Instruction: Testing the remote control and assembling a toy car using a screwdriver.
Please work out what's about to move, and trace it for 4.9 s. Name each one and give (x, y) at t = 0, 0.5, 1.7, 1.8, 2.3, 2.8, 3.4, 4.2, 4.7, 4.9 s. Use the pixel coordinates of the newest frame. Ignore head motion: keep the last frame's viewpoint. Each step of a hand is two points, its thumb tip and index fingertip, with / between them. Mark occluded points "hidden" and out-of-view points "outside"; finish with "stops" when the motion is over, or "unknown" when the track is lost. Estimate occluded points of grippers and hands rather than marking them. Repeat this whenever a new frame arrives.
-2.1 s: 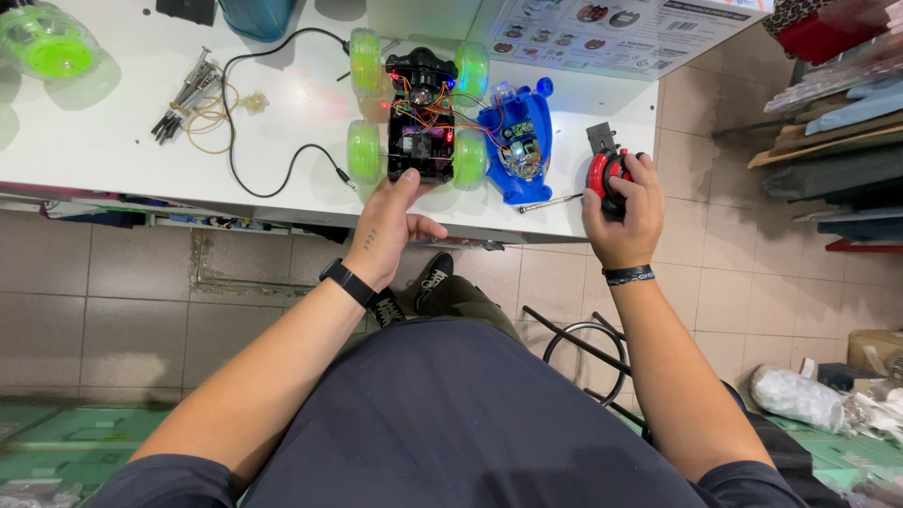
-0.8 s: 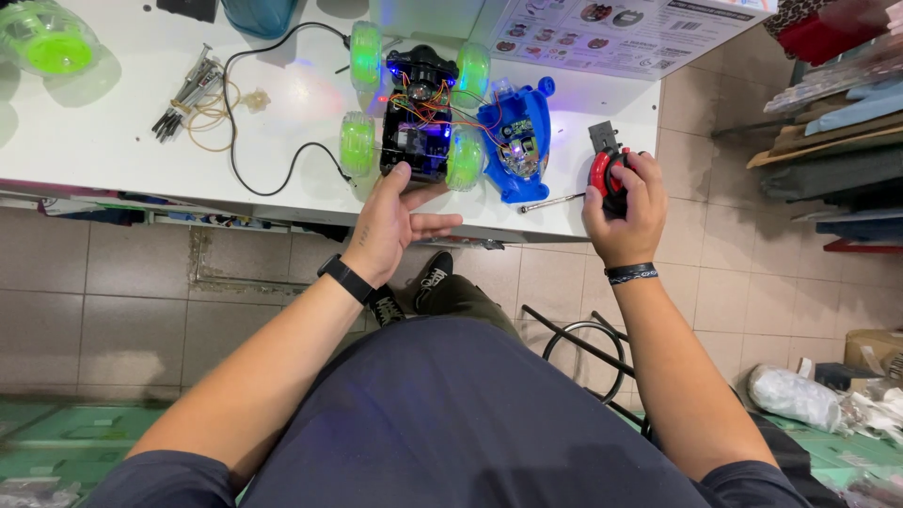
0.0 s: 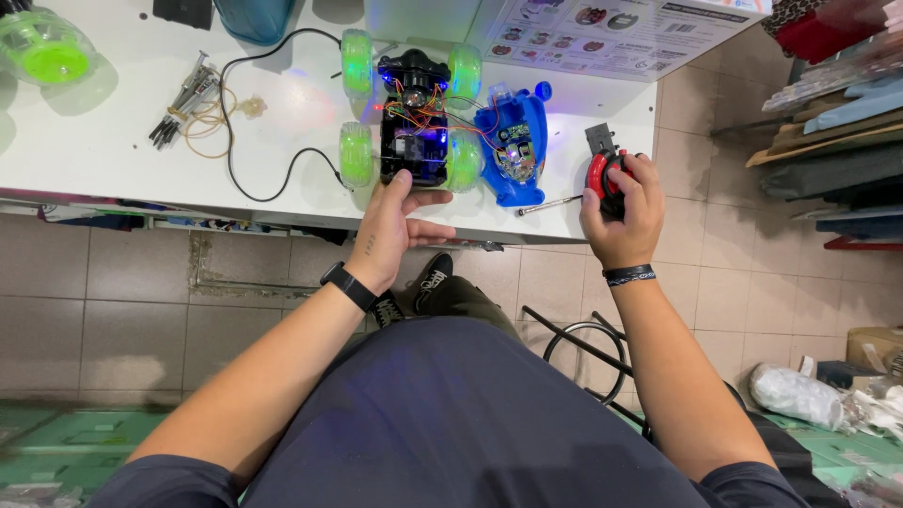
left hand: (403, 175)/(425, 178) (403, 178)/(423, 174) (401, 179)/(421, 182) (402, 179)/(421, 182) (404, 178)/(421, 181) (406, 178)/(425, 186) (408, 148)/(411, 187) (417, 156)/(427, 177) (421, 162)/(416, 185) (420, 162)/(421, 198)

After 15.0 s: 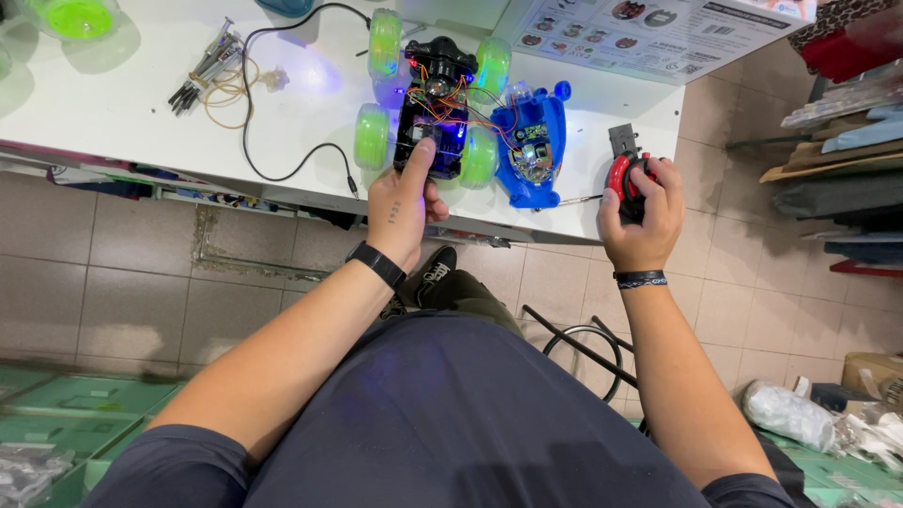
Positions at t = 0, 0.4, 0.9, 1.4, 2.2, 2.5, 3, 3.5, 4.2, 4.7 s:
left hand: (430, 141)/(431, 188) (431, 140)/(432, 189) (430, 140)/(429, 185) (431, 142)/(427, 182) (433, 144)/(430, 183) (431, 143)/(430, 183) (433, 143)/(429, 175) (357, 138)/(434, 167) (367, 149)/(430, 168) (362, 141)/(432, 164)

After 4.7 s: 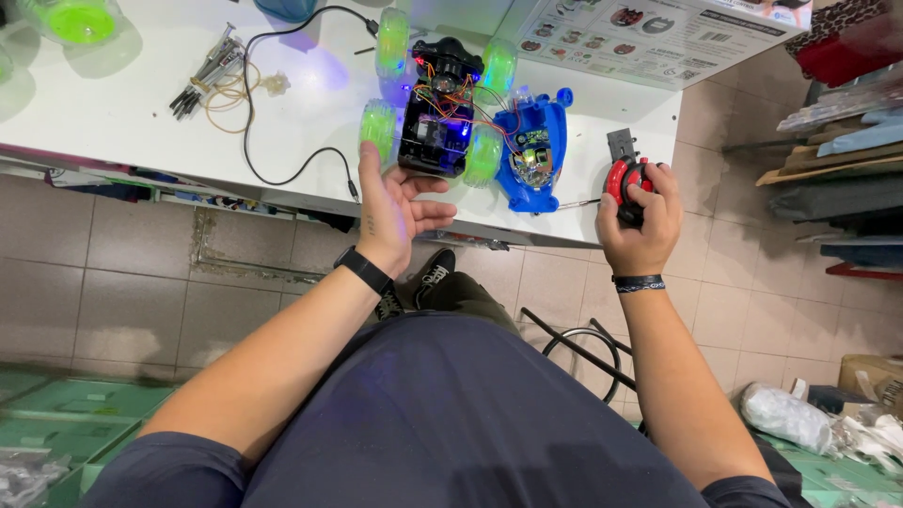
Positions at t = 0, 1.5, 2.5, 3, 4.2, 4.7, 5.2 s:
left hand: (362, 145)/(432, 168) (372, 134)/(427, 166) (384, 138)/(422, 168) (371, 146)/(420, 165) (409, 151)/(421, 170) (422, 161)/(438, 180) (421, 160)/(414, 176)

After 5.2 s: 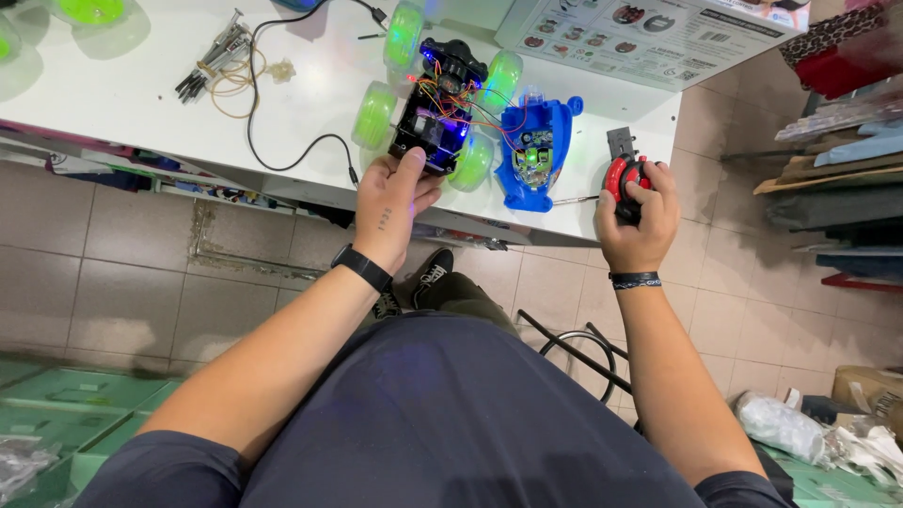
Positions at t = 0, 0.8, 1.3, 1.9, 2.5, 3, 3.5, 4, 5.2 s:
left hand: (422, 150)/(415, 166) (424, 159)/(379, 162) (412, 163)/(369, 166) (417, 165)/(371, 172) (422, 167)/(403, 171) (430, 164)/(417, 166) (423, 165)/(414, 171) (430, 163)/(421, 176) (422, 166)/(397, 172)

